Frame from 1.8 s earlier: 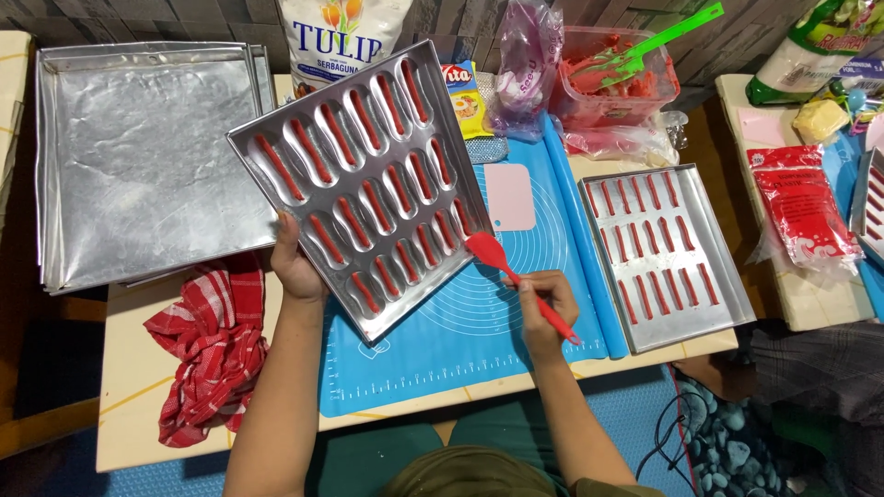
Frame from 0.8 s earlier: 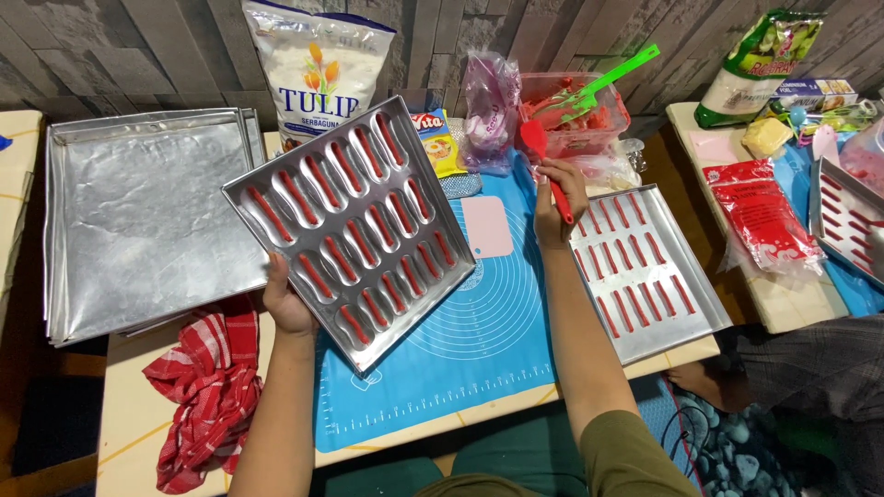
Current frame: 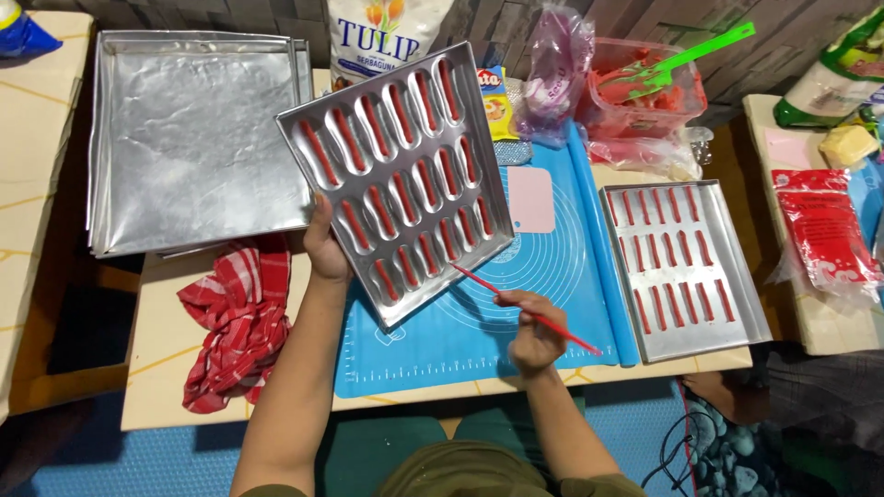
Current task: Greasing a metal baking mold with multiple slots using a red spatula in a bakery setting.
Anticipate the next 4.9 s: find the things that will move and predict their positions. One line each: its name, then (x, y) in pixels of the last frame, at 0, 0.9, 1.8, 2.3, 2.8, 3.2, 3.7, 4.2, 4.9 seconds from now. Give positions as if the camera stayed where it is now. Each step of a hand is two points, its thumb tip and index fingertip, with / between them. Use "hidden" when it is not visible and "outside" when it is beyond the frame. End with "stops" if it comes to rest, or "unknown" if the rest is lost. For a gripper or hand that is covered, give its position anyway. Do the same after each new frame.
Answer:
red silicone spatula: (525, 309) (510, 306) (478, 287) (484, 285) (514, 278) (504, 271) (519, 307) (500, 324) (496, 316)
right hand: (527, 312)/(521, 308) (512, 309)/(507, 308) (475, 288)/(469, 289) (482, 285)/(475, 287) (515, 279)/(506, 278) (503, 273)/(495, 272) (522, 308)/(513, 308) (500, 326)/(494, 324) (497, 320)/(489, 319)

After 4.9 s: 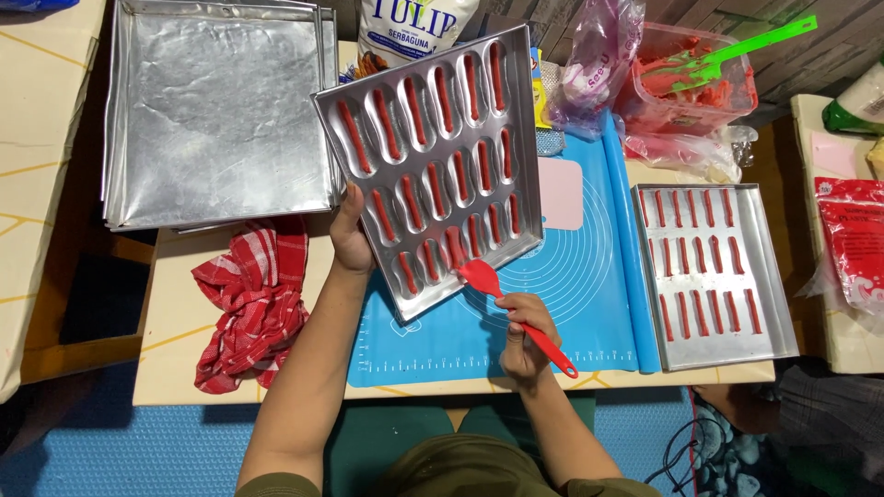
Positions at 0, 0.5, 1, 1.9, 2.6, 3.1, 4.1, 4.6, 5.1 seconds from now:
red silicone spatula: (518, 318) (520, 317) (522, 315) (519, 316) (522, 314) (526, 316) (520, 315) (533, 320) (548, 312)
right hand: (518, 322)/(510, 320) (523, 323)/(512, 319) (525, 324)/(513, 320) (520, 321)/(512, 318) (524, 321)/(516, 316) (530, 319)/(520, 316) (523, 320)/(513, 317) (532, 330)/(525, 322) (558, 318)/(540, 311)

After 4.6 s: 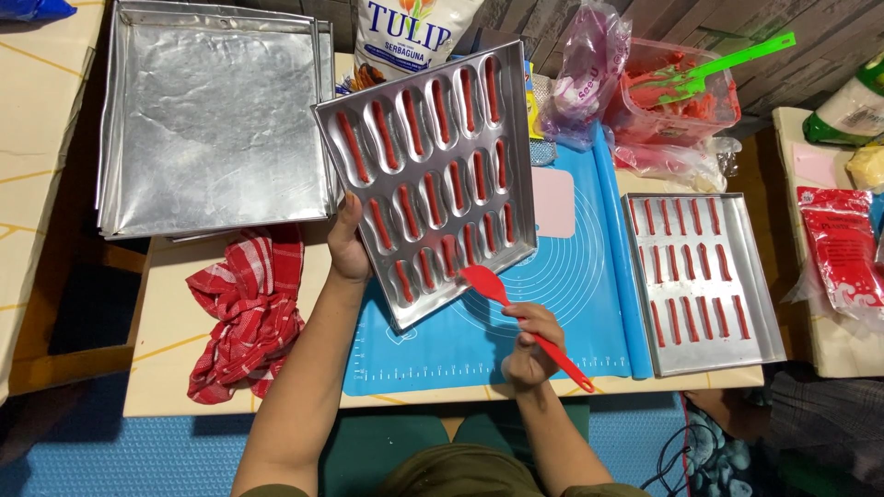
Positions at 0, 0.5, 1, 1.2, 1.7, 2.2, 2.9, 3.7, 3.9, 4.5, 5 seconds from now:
red silicone spatula: (528, 327) (542, 319) (707, 183) (696, 174) (719, 189) (707, 178) (715, 171) (731, 158) (717, 157) (733, 203) (605, 299)
right hand: (527, 337)/(520, 329) (553, 325)/(535, 318) (717, 196)/(714, 184) (700, 183)/(701, 170) (726, 198)/(728, 187) (724, 190)/(727, 181) (732, 190)/(728, 174) (746, 179)/(751, 171) (730, 174)/(735, 166) (753, 219)/(754, 209) (637, 317)/(630, 312)

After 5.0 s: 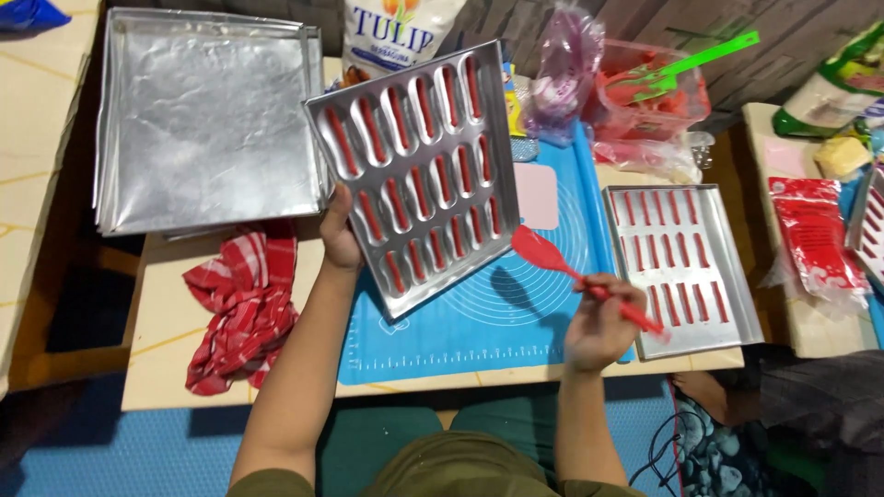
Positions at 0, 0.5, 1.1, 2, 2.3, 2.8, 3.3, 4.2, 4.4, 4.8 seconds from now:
red silicone spatula: (590, 283) (479, 336) (459, 341) (443, 326) (461, 304) (494, 300) (490, 294) (479, 285) (477, 283) (530, 263)
right hand: (620, 299)/(614, 295) (482, 357)/(473, 344) (459, 366)/(456, 350) (435, 345)/(432, 333) (460, 318)/(452, 314) (508, 301)/(503, 294) (509, 289)/(500, 287) (505, 274)/(495, 274) (511, 267)/(499, 270) (566, 259)/(552, 256)

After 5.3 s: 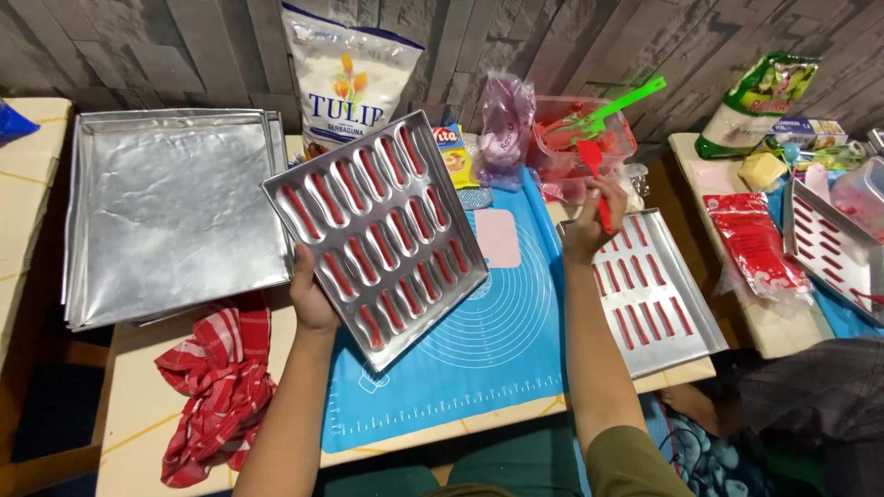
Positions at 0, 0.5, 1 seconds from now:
red silicone spatula: (599, 188) (613, 215) (480, 353)
right hand: (596, 188)/(588, 182) (606, 225)/(600, 212) (491, 355)/(497, 345)

